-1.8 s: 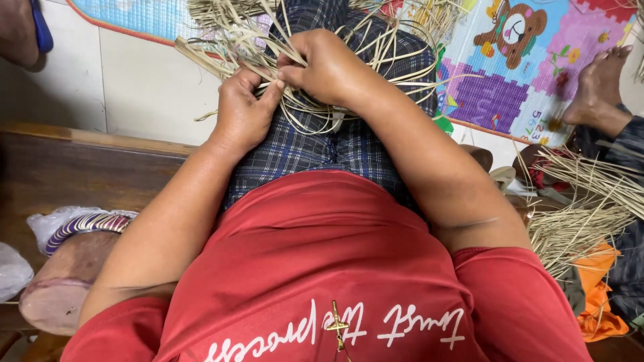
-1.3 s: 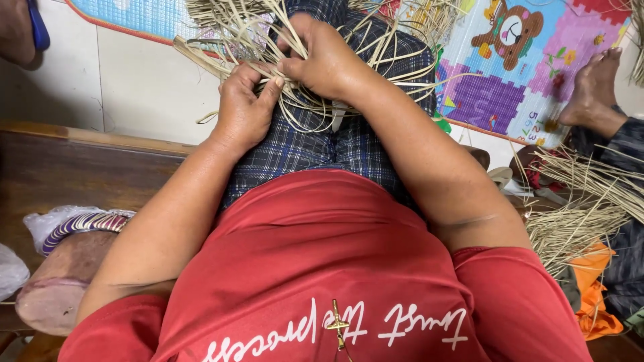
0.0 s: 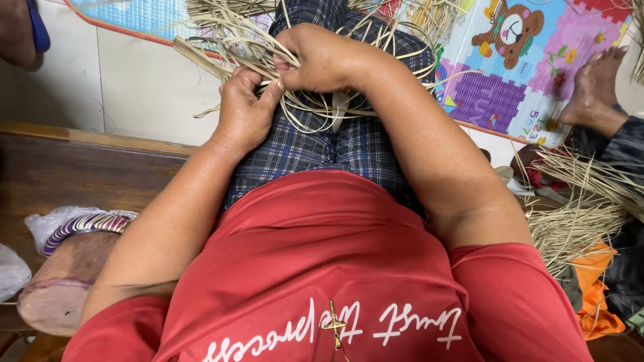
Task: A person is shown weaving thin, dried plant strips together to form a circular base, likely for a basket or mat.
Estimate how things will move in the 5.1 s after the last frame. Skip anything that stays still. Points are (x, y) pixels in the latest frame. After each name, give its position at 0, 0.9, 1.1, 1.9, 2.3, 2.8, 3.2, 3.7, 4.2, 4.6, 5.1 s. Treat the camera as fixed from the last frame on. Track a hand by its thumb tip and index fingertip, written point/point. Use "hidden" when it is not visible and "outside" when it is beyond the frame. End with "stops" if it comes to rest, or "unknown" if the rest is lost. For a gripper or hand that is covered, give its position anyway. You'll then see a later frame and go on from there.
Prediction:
woven base of dried plant strips: (283, 86) (286, 81) (287, 78) (287, 77) (288, 77) (289, 77) (291, 75) (292, 78) stops
right hand: (289, 81)/(289, 76) (306, 108)/(293, 86) (300, 112)/(290, 94) (310, 91)/(306, 84) (305, 94)/(303, 101) (295, 94)/(295, 96) (306, 91)/(303, 93) (302, 92)/(302, 95) (302, 79)/(291, 78) (292, 64)/(273, 38) (301, 76)/(290, 71)

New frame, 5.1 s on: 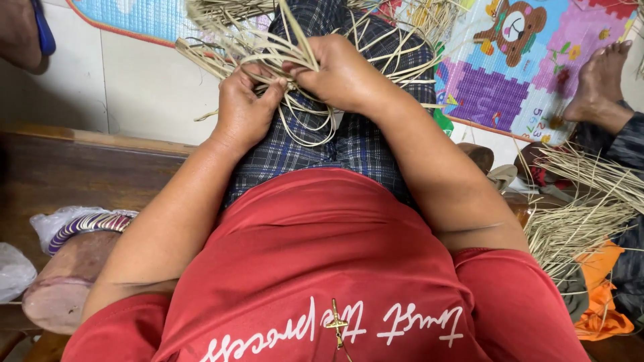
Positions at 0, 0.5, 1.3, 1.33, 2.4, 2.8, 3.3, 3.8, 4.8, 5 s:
right hand: (300, 78)/(289, 73) (290, 73)/(289, 71) (291, 71)/(292, 70) (291, 71)/(292, 70) (274, 75)/(277, 73) (287, 78)/(283, 71) (293, 84)/(294, 81) (296, 113)/(295, 111) (306, 96)/(305, 95) (301, 95)/(306, 104)

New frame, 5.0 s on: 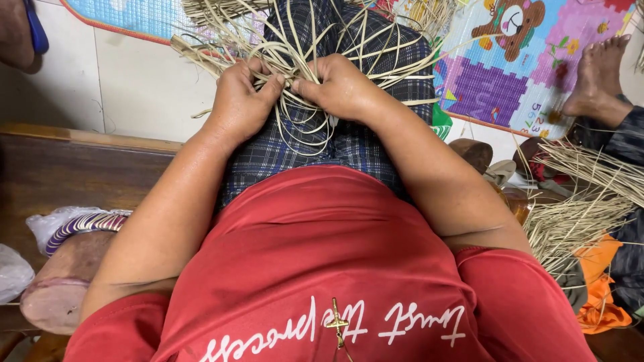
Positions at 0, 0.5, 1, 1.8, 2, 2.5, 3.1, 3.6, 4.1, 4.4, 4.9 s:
right hand: (298, 88)/(303, 97) (297, 88)/(295, 82) (303, 90)/(299, 86) (295, 74)/(281, 66) (295, 57)/(281, 36) (296, 57)/(295, 53) (275, 66)/(280, 58) (305, 100)/(301, 91) (312, 91)/(307, 76) (312, 79)/(310, 78) (303, 95)/(304, 96)

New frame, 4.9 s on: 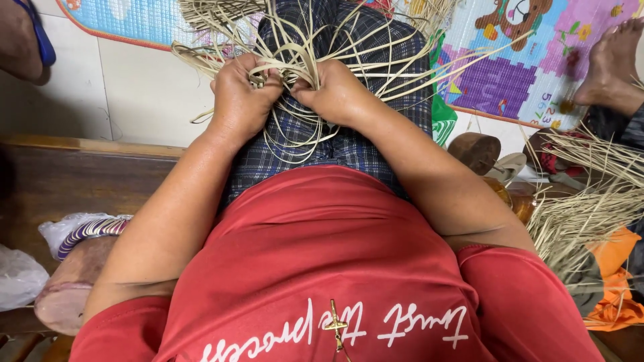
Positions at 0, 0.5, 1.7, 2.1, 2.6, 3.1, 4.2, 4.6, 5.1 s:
right hand: (299, 96)/(299, 98) (305, 100)/(306, 97) (297, 54)/(292, 42) (298, 68)/(296, 66) (296, 69)/(299, 58) (293, 69)/(298, 60) (366, 58)/(367, 41) (538, 29)/outside (302, 90)/(296, 76)

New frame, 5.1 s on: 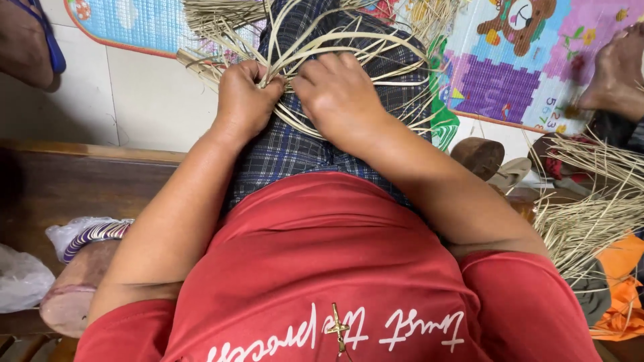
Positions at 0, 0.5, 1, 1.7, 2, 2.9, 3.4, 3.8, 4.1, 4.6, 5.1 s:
right hand: (303, 95)/(297, 81) (295, 93)/(294, 82) (450, 64)/(442, 71) (427, 125)/(424, 99) (275, 137)/(303, 96) (286, 112)/(296, 112) (284, 114)/(295, 114) (285, 115)/(294, 116) (296, 101)/(297, 97) (286, 123)/(286, 94) (290, 125)/(283, 92)

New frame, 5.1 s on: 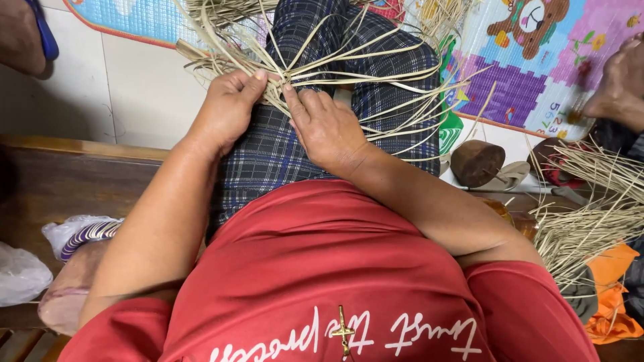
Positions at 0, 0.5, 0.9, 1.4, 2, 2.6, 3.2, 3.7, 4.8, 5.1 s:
woven base of dried plant strips: (283, 78) (282, 78) (279, 78) (280, 79) (279, 80) (282, 79) (281, 84) (282, 85) (284, 90) (282, 93)
left hand: (263, 73)/(270, 95) (276, 83)/(277, 82) (266, 69)/(270, 74) (272, 81)/(271, 79) (268, 80)/(269, 80) (273, 80)/(270, 77) (275, 82)/(272, 82) stops
right hand: (292, 119)/(286, 85) (292, 119)/(284, 84) (294, 122)/(283, 86) (297, 123)/(283, 84) (291, 121)/(283, 88) (298, 76)/(300, 73) (270, 57)/(258, 50) (276, 64)/(262, 64) (281, 71)/(261, 70) (277, 78)/(261, 69)

